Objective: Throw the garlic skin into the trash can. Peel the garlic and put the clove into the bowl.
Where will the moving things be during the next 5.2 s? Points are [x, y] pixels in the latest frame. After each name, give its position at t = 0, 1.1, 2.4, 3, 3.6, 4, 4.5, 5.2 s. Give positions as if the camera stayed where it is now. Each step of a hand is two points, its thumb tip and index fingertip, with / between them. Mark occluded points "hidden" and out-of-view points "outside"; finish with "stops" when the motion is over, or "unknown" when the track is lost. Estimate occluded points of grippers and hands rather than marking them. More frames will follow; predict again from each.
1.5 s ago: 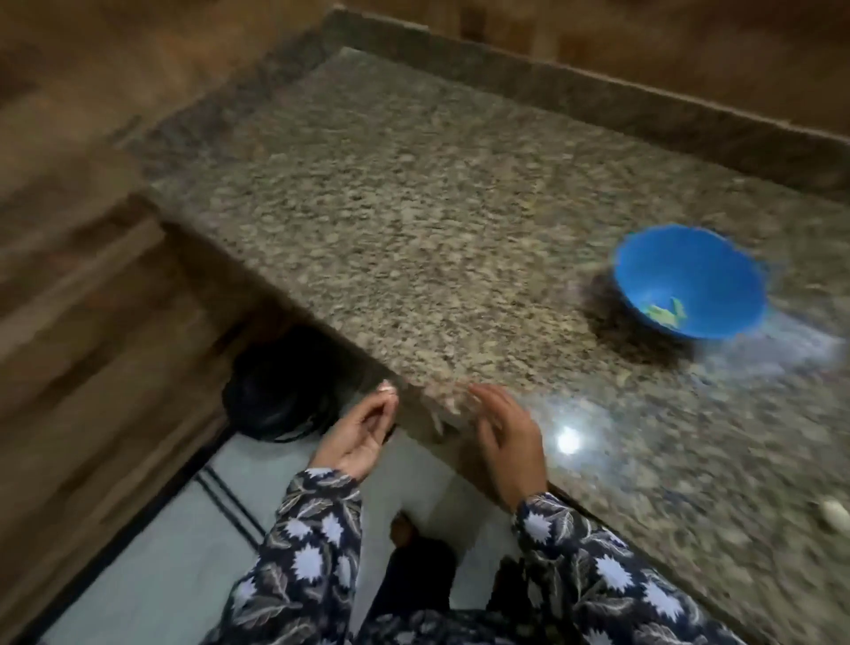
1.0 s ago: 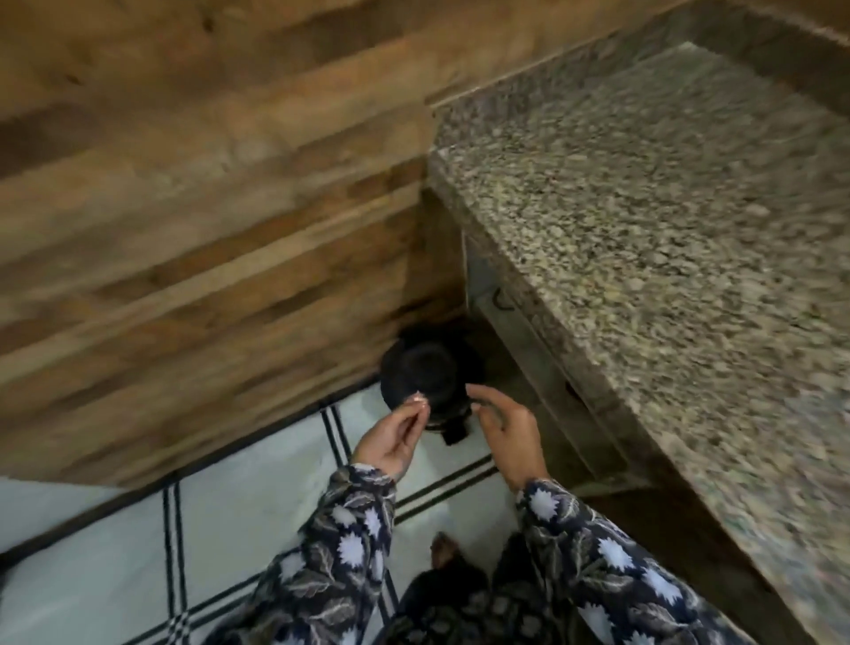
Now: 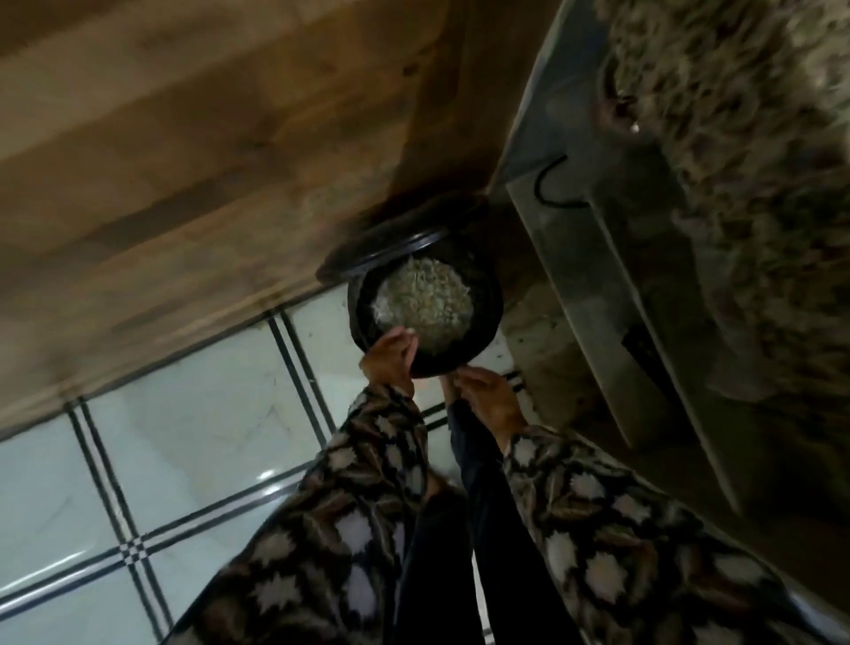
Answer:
left hand: [406, 344]/[401, 331] [488, 440]/[502, 421] unknown
right hand: [461, 395]/[465, 376] [611, 501]/[570, 459] outside outside unknown

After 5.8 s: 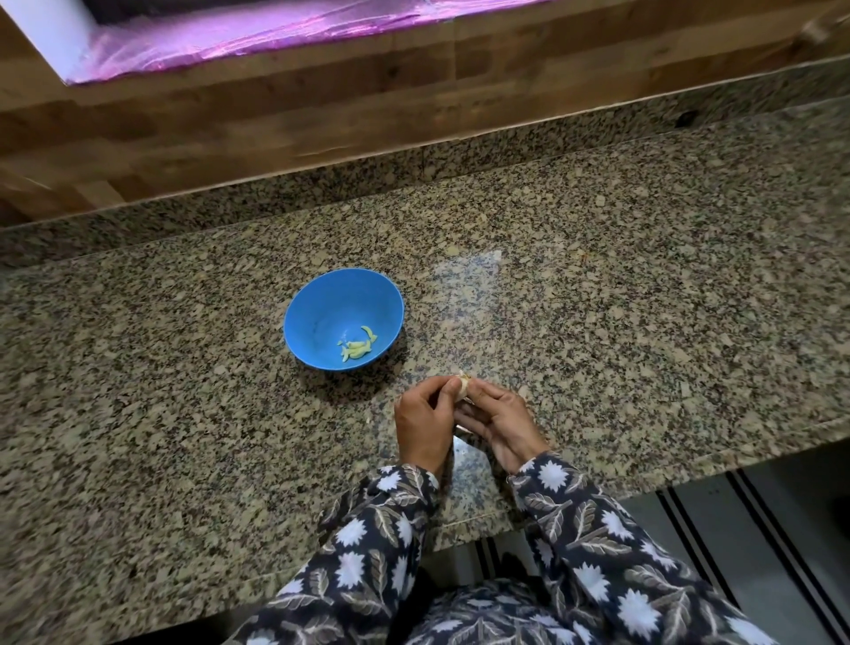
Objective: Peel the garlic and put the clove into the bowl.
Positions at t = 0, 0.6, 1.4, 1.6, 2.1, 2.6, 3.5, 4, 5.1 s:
small garlic bulb: [464, 386] [462, 393] [467, 395] [483, 389] [529, 383] [526, 388] [522, 397] stops
garlic clove: hidden hidden hidden hidden [450, 422] hidden hidden [428, 404] [429, 397]
left hand: [453, 379]/[453, 375] [448, 383]/[459, 390] [457, 386]/[457, 376] [443, 388]/[444, 377] [424, 390]/[428, 390] [416, 396]/[419, 395] stops
right hand: [464, 387]/[453, 380] [465, 390]/[456, 385] [473, 393]/[459, 387] [489, 384]/[476, 382] [510, 377]/[529, 351] [484, 408]/[465, 380] [443, 411]/[438, 384] [427, 407]/[426, 407] [430, 395]/[427, 395]

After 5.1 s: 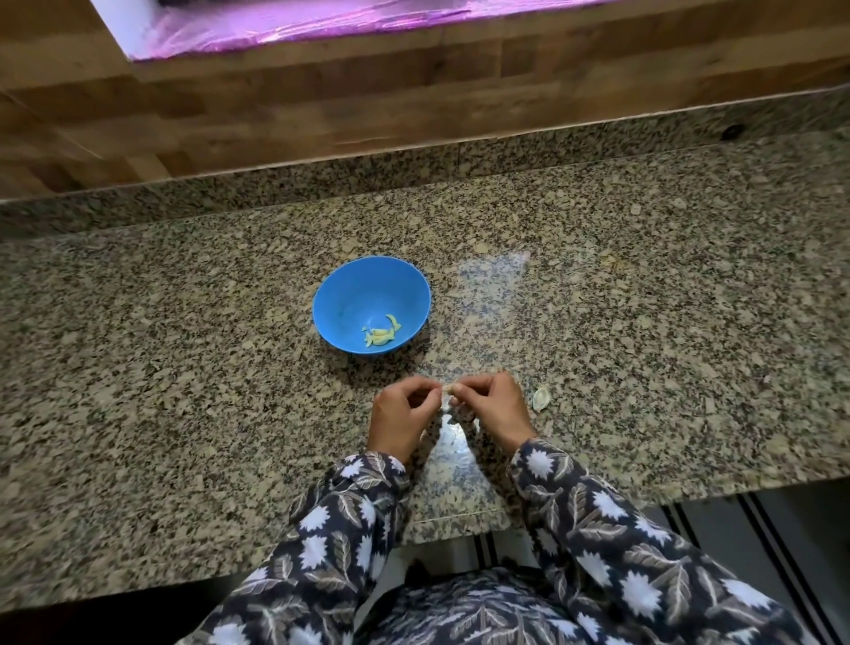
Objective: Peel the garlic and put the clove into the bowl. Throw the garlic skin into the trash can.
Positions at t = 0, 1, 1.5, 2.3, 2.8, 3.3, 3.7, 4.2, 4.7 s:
garlic clove: [449, 388] [453, 403] [451, 402] [425, 391] [382, 410] [382, 410] [382, 410] [382, 410] hidden
bits of garlic skin: hidden hidden hidden [471, 402] [473, 417] [472, 424] [437, 452] [331, 527] outside
left hand: [436, 389]/[439, 385] [435, 396]/[433, 384] [446, 403]/[441, 389] [423, 398]/[413, 377] [436, 405]/[440, 377] [447, 459]/[446, 423] [389, 514]/[398, 484] [271, 533]/[277, 523] outside
right hand: [450, 387]/[447, 387] [458, 392]/[455, 398] [462, 405]/[454, 405] [479, 396]/[468, 408] [476, 417]/[476, 420] [481, 421]/[478, 421] [443, 452]/[447, 449] [337, 518]/[336, 518] outside

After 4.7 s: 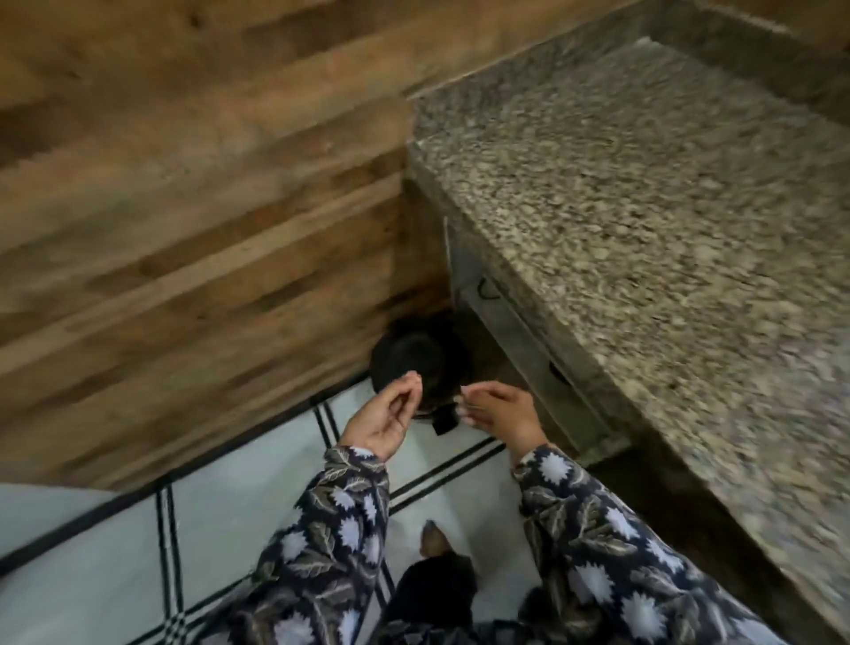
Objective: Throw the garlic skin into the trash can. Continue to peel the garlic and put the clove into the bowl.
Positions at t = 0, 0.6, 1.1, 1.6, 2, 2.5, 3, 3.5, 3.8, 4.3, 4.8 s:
bits of garlic skin: [460, 391] [431, 361] [419, 348] hidden hidden hidden hidden hidden hidden hidden hidden
left hand: [410, 382]/[415, 377] [372, 327]/[374, 317] [398, 356]/[401, 361] [401, 365]/[400, 363] [397, 335]/[400, 331] [645, 387]/[657, 381] outside outside outside outside outside
right hand: [464, 391]/[460, 391] [438, 338]/[431, 339] [431, 348]/[417, 350] [418, 357]/[417, 361] [419, 335]/[414, 336] [745, 433]/[747, 415] outside outside outside outside outside

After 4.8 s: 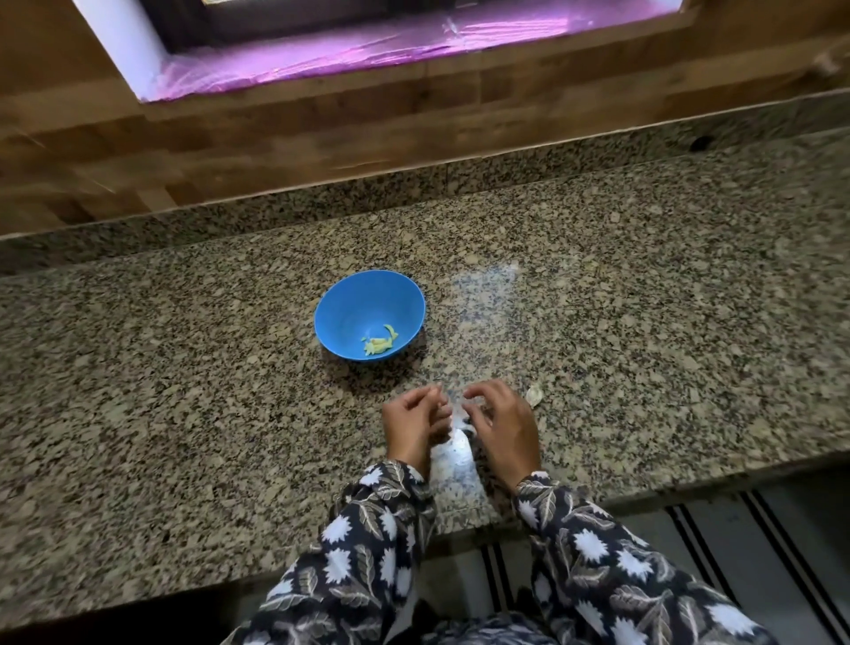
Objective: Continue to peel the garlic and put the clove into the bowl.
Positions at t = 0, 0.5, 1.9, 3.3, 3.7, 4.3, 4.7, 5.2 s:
garlic clove: hidden hidden [451, 409] [462, 412] [461, 420] [457, 426] [454, 420] [445, 415]
left hand: [440, 396]/[444, 392] [442, 418]/[438, 415] [442, 411]/[413, 401] [440, 418]/[437, 403] [459, 420]/[457, 402] [454, 428]/[448, 410] [450, 424]/[441, 403] [442, 422]/[436, 406]
right hand: [464, 401]/[464, 389] [468, 429]/[474, 393] [452, 412]/[445, 420] [467, 411]/[461, 414] [466, 421]/[456, 418] stops

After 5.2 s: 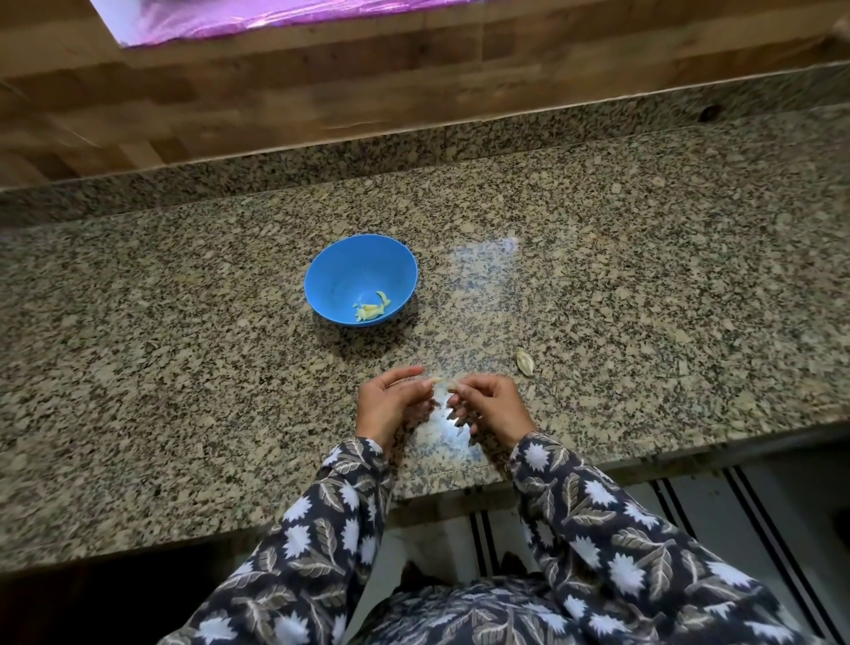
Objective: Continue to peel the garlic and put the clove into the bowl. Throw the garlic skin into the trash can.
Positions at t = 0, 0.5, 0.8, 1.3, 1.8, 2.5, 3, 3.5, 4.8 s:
garlic clove: [434, 380] hidden hidden hidden hidden hidden [361, 378] [361, 378] hidden
bits of garlic skin: [450, 387] [453, 384] [449, 391] [503, 386] [573, 368] [547, 367] [544, 384] [532, 395] outside
left hand: [431, 387]/[426, 371] [371, 383]/[369, 373] [412, 379]/[409, 364] [437, 392]/[407, 357] [555, 328]/[575, 307] [419, 404]/[429, 372] [455, 401]/[441, 363] [488, 418]/[479, 375] outside
right hand: [456, 389]/[449, 389] [459, 390]/[451, 389] [454, 391]/[448, 392] [506, 390]/[502, 388] [578, 373]/[570, 376] [551, 369]/[545, 371] [549, 389]/[544, 388] [533, 397]/[527, 398] outside

